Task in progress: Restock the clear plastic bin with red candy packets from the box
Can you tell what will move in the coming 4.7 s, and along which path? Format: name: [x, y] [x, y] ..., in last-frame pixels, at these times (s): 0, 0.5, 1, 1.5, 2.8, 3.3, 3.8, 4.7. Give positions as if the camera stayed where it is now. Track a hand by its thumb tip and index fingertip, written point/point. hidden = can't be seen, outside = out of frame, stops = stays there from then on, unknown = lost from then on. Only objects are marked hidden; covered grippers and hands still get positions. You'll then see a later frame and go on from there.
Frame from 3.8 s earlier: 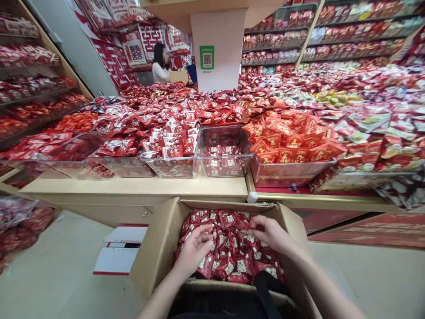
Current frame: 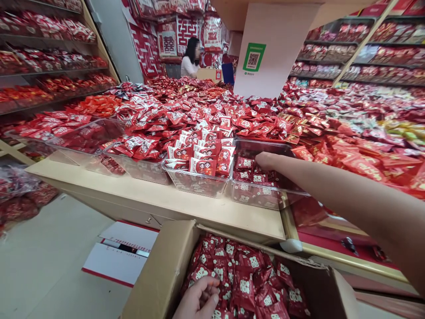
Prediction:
red candy packets: hidden hidden hidden hidden [222, 277] [214, 274] [213, 274] [273, 291]
left hand: [215, 297]/[220, 287] outside/[218, 304] outside [283, 310]/[272, 277] [232, 279]/[230, 261] [223, 272]/[223, 260] [222, 273]/[222, 260] [284, 315]/[271, 280]

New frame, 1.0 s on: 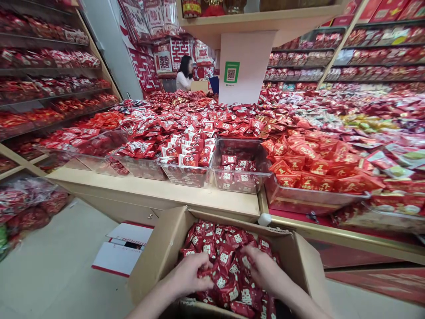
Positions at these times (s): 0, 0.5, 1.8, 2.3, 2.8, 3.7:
red candy packets: hidden hidden [202, 237] [200, 240] [200, 243] [231, 234]
left hand: [216, 286]/[210, 272] [240, 248]/[238, 234] [208, 235]/[211, 228] [205, 237]/[208, 232] [206, 240]/[208, 234] [236, 245]/[232, 230]
right hand: [256, 268]/[241, 255] [246, 249]/[242, 226] [243, 151]/[243, 146] [244, 165]/[244, 160] [240, 166]/[240, 163] [239, 240]/[234, 238]

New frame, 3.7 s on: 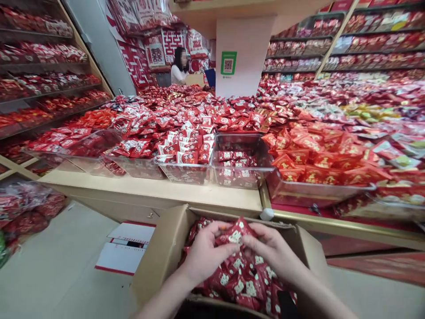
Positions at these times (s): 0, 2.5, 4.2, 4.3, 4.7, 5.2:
left hand: [240, 246]/[235, 230] [213, 240]/[214, 241] [213, 245]/[214, 246] [214, 245]/[215, 245] [224, 263]/[222, 239] [238, 293]/[232, 283]
right hand: [243, 240]/[238, 238] [230, 153]/[231, 150] [241, 160]/[239, 157] [238, 159]/[237, 156] [231, 221]/[228, 222] [244, 296]/[242, 280]

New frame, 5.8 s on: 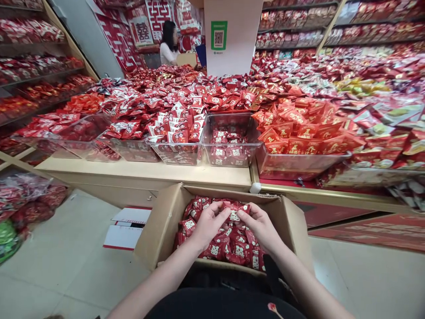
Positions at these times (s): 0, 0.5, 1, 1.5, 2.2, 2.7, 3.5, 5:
red candy packets: [234, 211] [229, 216] [220, 210] [224, 133] hidden hidden hidden hidden
left hand: [231, 210]/[233, 208] [226, 211]/[228, 207] [224, 210]/[219, 212] [198, 207]/[199, 207] [191, 220]/[194, 221] [193, 220]/[195, 222] [194, 221]/[196, 223] [195, 224]/[197, 227]
right hand: [240, 213]/[240, 215] [235, 220]/[235, 221] [229, 226]/[226, 218] [230, 141]/[232, 140] [234, 142]/[232, 139] [232, 147]/[229, 141] [222, 144]/[224, 140] unknown

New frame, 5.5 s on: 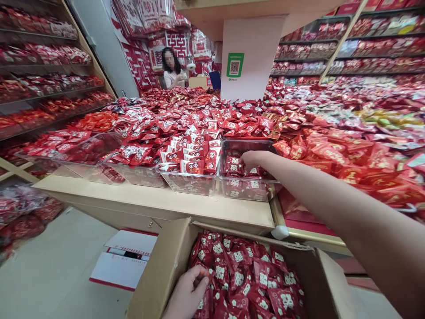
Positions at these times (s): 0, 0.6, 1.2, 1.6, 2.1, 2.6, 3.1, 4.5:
red candy packets: hidden hidden [257, 271] [253, 282] [254, 289] [259, 287] [260, 285] [262, 264]
red candy packet: hidden hidden [225, 254] [229, 276] [229, 277] [230, 278] [236, 278] [231, 257]
left hand: [209, 278]/[211, 281] [235, 312]/[231, 252] [233, 260]/[231, 250] [247, 289]/[230, 261] unknown
right hand: [248, 172]/[243, 166] [262, 301]/[245, 257] [263, 269]/[261, 262] [253, 288]/[257, 286] [260, 289]/[252, 269] [257, 294]/[256, 283] [260, 292]/[256, 286] [265, 278]/[265, 253]

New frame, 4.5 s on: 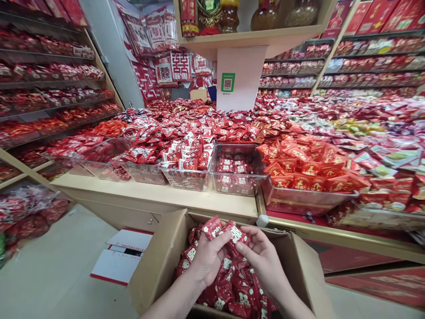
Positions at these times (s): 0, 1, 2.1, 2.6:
red candy packets: [237, 235] [234, 237] [226, 167] [225, 168]
red candy packet: [213, 229] [217, 235] [196, 251] [202, 256]
left hand: [230, 232]/[227, 225] [237, 243]/[235, 233] [208, 251]/[205, 249] [211, 257]/[207, 250]
right hand: [239, 244]/[241, 230] [240, 241]/[235, 237] [224, 168]/[228, 165] [230, 177]/[228, 176]

